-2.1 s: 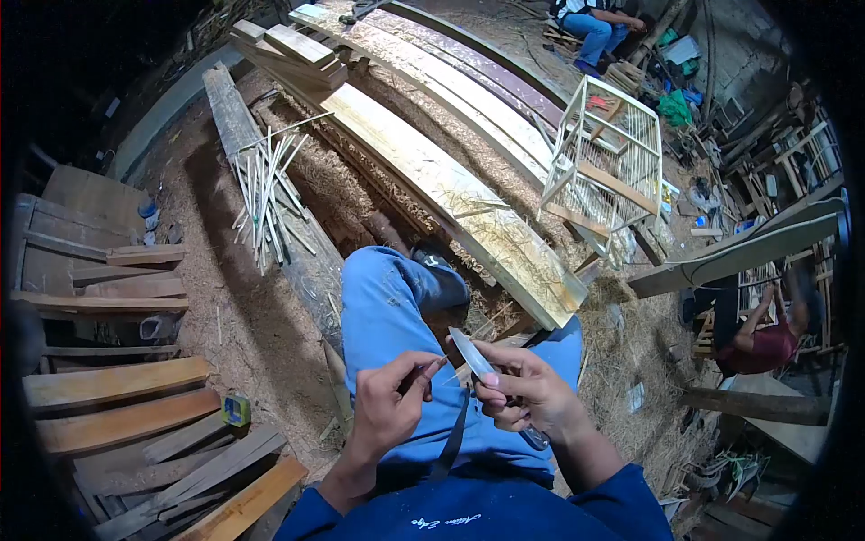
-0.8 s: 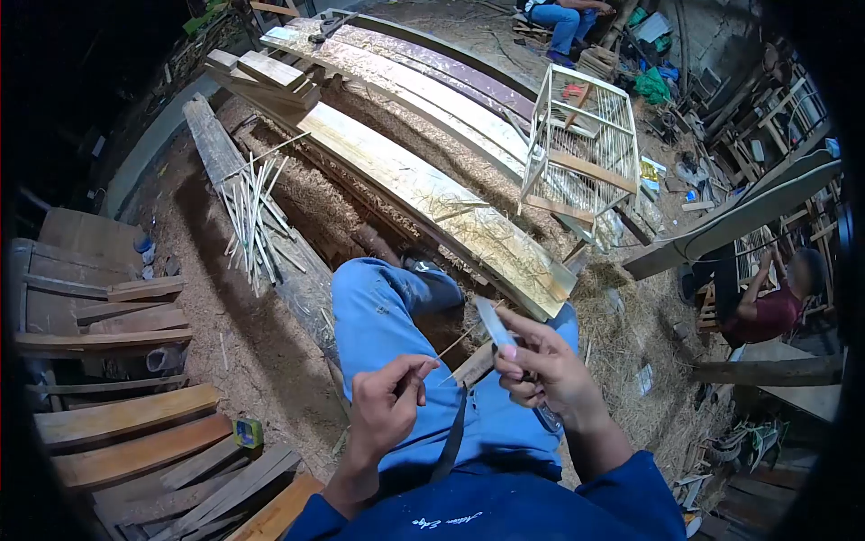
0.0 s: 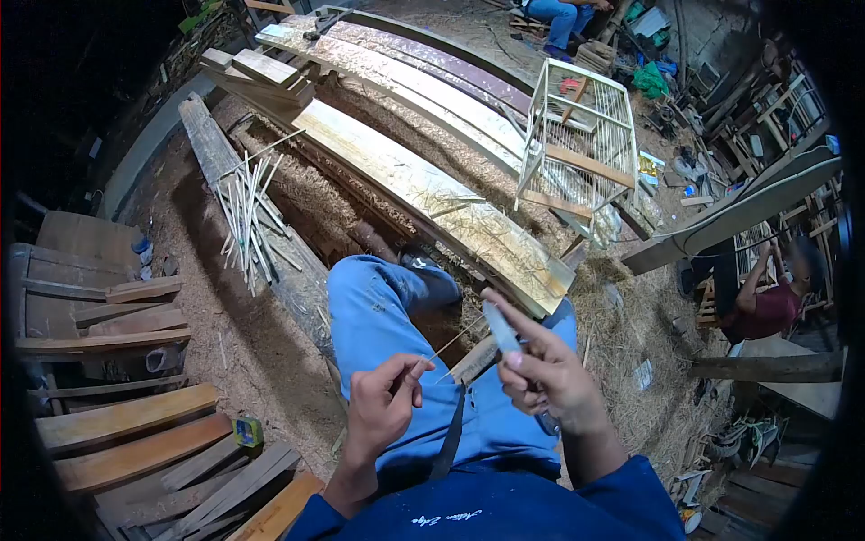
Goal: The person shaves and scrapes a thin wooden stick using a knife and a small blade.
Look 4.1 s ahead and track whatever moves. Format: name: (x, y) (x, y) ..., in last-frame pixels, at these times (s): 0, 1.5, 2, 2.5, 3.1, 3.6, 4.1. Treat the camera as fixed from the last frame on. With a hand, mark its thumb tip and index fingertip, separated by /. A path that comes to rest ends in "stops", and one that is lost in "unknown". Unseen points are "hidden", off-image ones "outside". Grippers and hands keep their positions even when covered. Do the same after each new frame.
steel knife: (515, 357) (505, 355) (482, 383) (566, 318) (564, 312) (524, 324) (518, 326)
thin wooden stick: (466, 330) (491, 295) (494, 310) (474, 312) (464, 297) (476, 284) (474, 286)
left hand: (419, 363)/(429, 367) (429, 364)/(436, 367) (439, 363)/(445, 365) (409, 354)/(418, 349) (392, 288)/(382, 273) (437, 263)/(439, 250) (449, 263)/(451, 260)
right hand: (509, 357)/(491, 299) (499, 354)/(479, 307) (475, 387)/(449, 348) (554, 301)/(542, 272) (547, 289)/(543, 292) (506, 303)/(501, 305) (501, 308)/(495, 310)

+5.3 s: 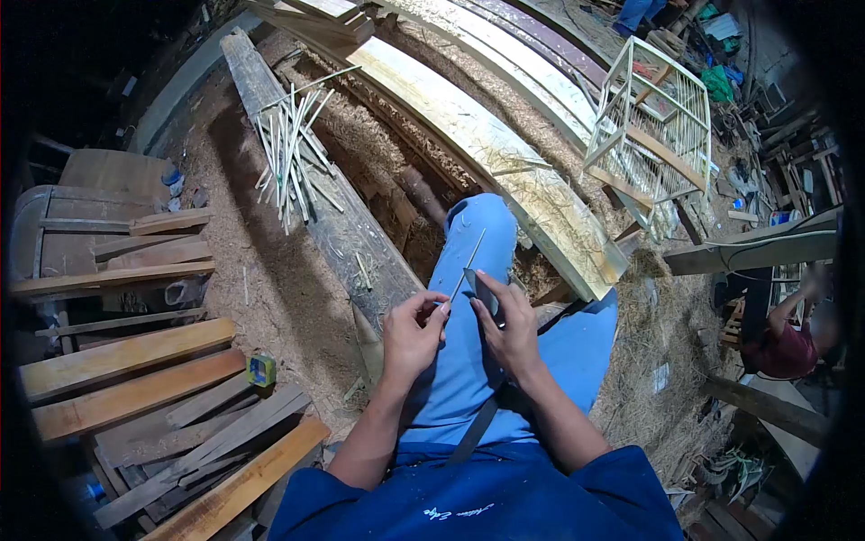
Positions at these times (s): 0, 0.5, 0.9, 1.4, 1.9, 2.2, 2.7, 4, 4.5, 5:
steel knife: (487, 298) (479, 309) (499, 313) (493, 313) (484, 308) (488, 300) (491, 314) (495, 305) (486, 280) (515, 270)
thin wooden stick: (465, 270) (473, 277) (486, 278) (484, 271) (465, 289) (447, 334) (477, 271) (455, 321) (477, 247) (482, 248)
left hand: (444, 308)/(446, 300) (451, 333)/(454, 313) (461, 324)/(460, 319) (465, 313)/(463, 303) (438, 339)/(441, 330) (418, 378)/(421, 369) (453, 323)/(452, 306) (435, 366)/(436, 350) (458, 294)/(458, 279) (465, 290)/(464, 280)
right hand: (477, 304)/(482, 273) (480, 315)/(475, 283) (491, 319)/(495, 302) (486, 312)/(490, 305) (475, 309)/(481, 302) (478, 302)/(485, 296) (480, 311)/(487, 304) (484, 302)/(491, 297) (479, 277)/(486, 272) (508, 265)/(515, 266)

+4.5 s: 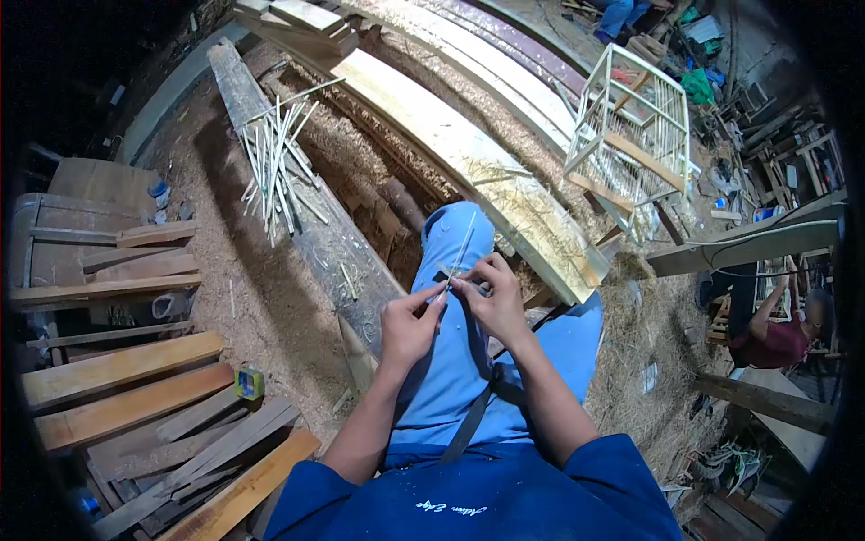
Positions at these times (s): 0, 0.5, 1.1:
steel knife: (469, 287) (497, 276) (478, 282)
right hand: (462, 283)/(469, 279) (490, 271)/(496, 272) (468, 278)/(475, 278)

